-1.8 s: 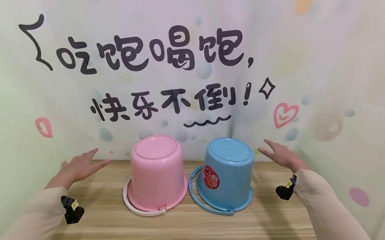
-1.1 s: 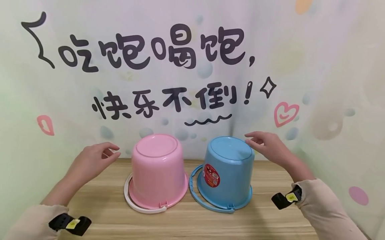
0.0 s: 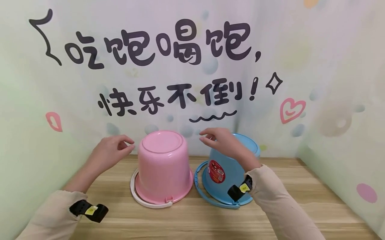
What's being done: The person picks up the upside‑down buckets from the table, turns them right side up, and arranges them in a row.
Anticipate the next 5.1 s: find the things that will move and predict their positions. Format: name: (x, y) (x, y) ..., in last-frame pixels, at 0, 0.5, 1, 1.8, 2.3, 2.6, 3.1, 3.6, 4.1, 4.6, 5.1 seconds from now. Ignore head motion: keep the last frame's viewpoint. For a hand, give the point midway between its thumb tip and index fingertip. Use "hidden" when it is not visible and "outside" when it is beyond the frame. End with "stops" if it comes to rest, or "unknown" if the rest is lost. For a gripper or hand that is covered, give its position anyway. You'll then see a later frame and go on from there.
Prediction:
pink bucket with white handle: (164, 168) (164, 168) (164, 168) (164, 168) (164, 167) (164, 167) (164, 166) (163, 166) (163, 164) (162, 162) (158, 159)
left hand: (134, 145) (130, 155) (130, 165) (132, 179) (138, 186) (142, 191) (144, 201) (142, 201) (142, 197) (140, 195) (134, 191)
right hand: (198, 138) (190, 138) (190, 144) (188, 154) (189, 166) (189, 168) (191, 169) (191, 168) (190, 167) (189, 169) (185, 168)

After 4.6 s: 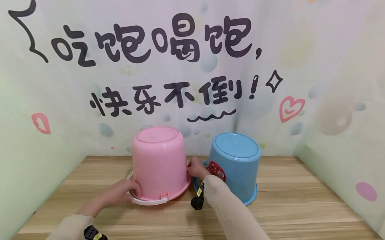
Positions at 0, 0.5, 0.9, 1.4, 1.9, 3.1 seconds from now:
pink bucket with white handle: (160, 165) (155, 161) (152, 156) (154, 149) (156, 147) (150, 156)
left hand: (137, 200) (130, 197) (124, 190) (125, 182) (127, 176) (121, 160)
right hand: (187, 171) (184, 170) (182, 167) (182, 168) (186, 164) (186, 155)

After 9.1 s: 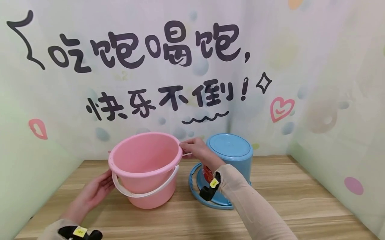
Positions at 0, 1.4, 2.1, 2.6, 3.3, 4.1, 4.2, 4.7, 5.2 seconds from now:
blue bucket with red sticker: (227, 169) (227, 169) (227, 169) (227, 169) (227, 169) (227, 169) (227, 169) (228, 164) (232, 157)
left hand: (111, 171) (150, 206) (199, 193) (203, 186) (206, 195) (206, 200) (206, 200) (207, 196) (210, 191)
right hand: (178, 145) (217, 151) (250, 160) (257, 166) (250, 170) (250, 180) (250, 180) (251, 173) (257, 166)

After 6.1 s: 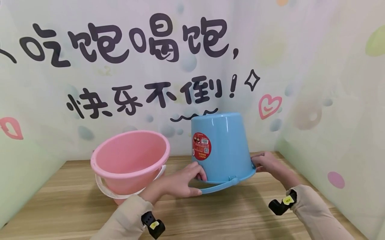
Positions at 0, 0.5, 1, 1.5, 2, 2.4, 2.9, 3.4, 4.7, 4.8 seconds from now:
blue bucket with red sticker: (221, 150) (220, 148) (219, 148) (219, 148) (219, 151) (219, 154) (221, 156) (221, 159) (223, 157) (224, 158)
left hand: (202, 186) (203, 183) (205, 180) (205, 177) (204, 174) (202, 172) (202, 167) (199, 162) (191, 146) (191, 145)
right hand: (252, 163) (252, 164) (251, 166) (251, 163) (253, 159) (252, 156) (254, 148) stops

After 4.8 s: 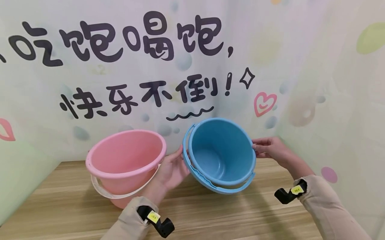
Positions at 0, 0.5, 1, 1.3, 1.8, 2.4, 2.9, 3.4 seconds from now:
blue bucket with red sticker: (220, 156) (220, 159) (219, 165) stops
left hand: (187, 144) (185, 142) (183, 146) (183, 146) (183, 148) (181, 158) (183, 162) (185, 162)

